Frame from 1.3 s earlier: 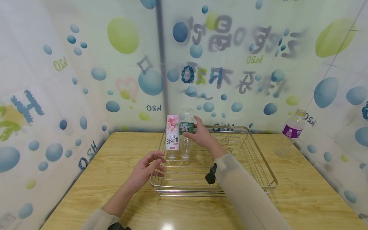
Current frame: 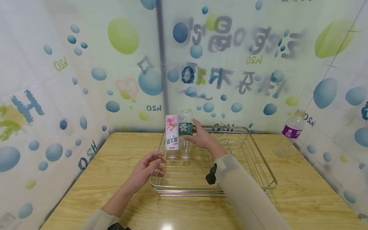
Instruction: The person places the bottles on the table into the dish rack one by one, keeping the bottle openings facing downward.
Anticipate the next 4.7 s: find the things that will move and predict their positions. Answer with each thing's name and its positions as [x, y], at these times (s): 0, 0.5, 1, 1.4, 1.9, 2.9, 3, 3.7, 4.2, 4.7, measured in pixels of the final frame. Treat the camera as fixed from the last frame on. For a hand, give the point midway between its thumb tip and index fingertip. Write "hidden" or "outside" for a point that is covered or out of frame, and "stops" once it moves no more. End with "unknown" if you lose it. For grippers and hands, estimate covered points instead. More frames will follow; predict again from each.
clear bottle with purple label: [290, 134] [290, 134] [290, 134] [290, 134] [290, 134] [290, 134] [290, 134] [291, 134] [290, 133] [283, 125]
right hand: [186, 127] [187, 125] [190, 111] [206, 105] [251, 110] [304, 124] [302, 125] [293, 125] [291, 124] [283, 115]

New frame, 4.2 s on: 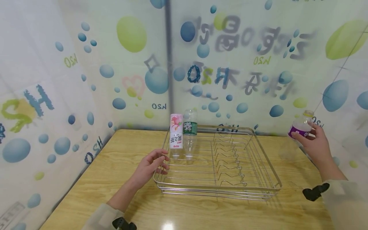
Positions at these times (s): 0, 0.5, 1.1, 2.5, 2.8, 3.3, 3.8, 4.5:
clear bottle with purple label: [297, 135] [290, 127] [276, 119] [237, 136] [233, 141] [226, 149] [223, 153] [216, 149]
left hand: [163, 156] [163, 155] [162, 156] [169, 139] [189, 142] [208, 145] [203, 147] [188, 143]
right hand: [298, 127] [290, 117] [272, 111] [230, 132] [225, 140] [216, 150] [217, 151] [230, 151]

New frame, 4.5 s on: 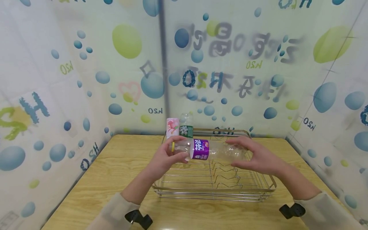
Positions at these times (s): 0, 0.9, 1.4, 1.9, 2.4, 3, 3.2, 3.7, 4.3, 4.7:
clear bottle with purple label: [210, 150] [207, 154] [209, 147] [203, 143] [203, 145] [203, 145] [203, 145] [206, 144] [209, 142] [209, 141]
left hand: [184, 146] [197, 155] [199, 153] [196, 148] [196, 147] [196, 147] [196, 148] [173, 149] [155, 158] [160, 164]
right hand: [225, 152] [220, 152] [215, 138] [215, 126] [206, 132] [203, 135] [203, 135] [207, 133] [209, 131] [209, 129]

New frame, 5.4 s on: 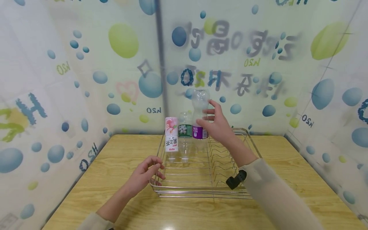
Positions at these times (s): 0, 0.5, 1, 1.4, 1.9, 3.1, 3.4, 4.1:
clear bottle with purple label: [200, 121] [197, 116] [199, 120] [200, 125] [199, 131] stops
right hand: [200, 109] [197, 105] [199, 109] [200, 114] [198, 120] [198, 124] unknown

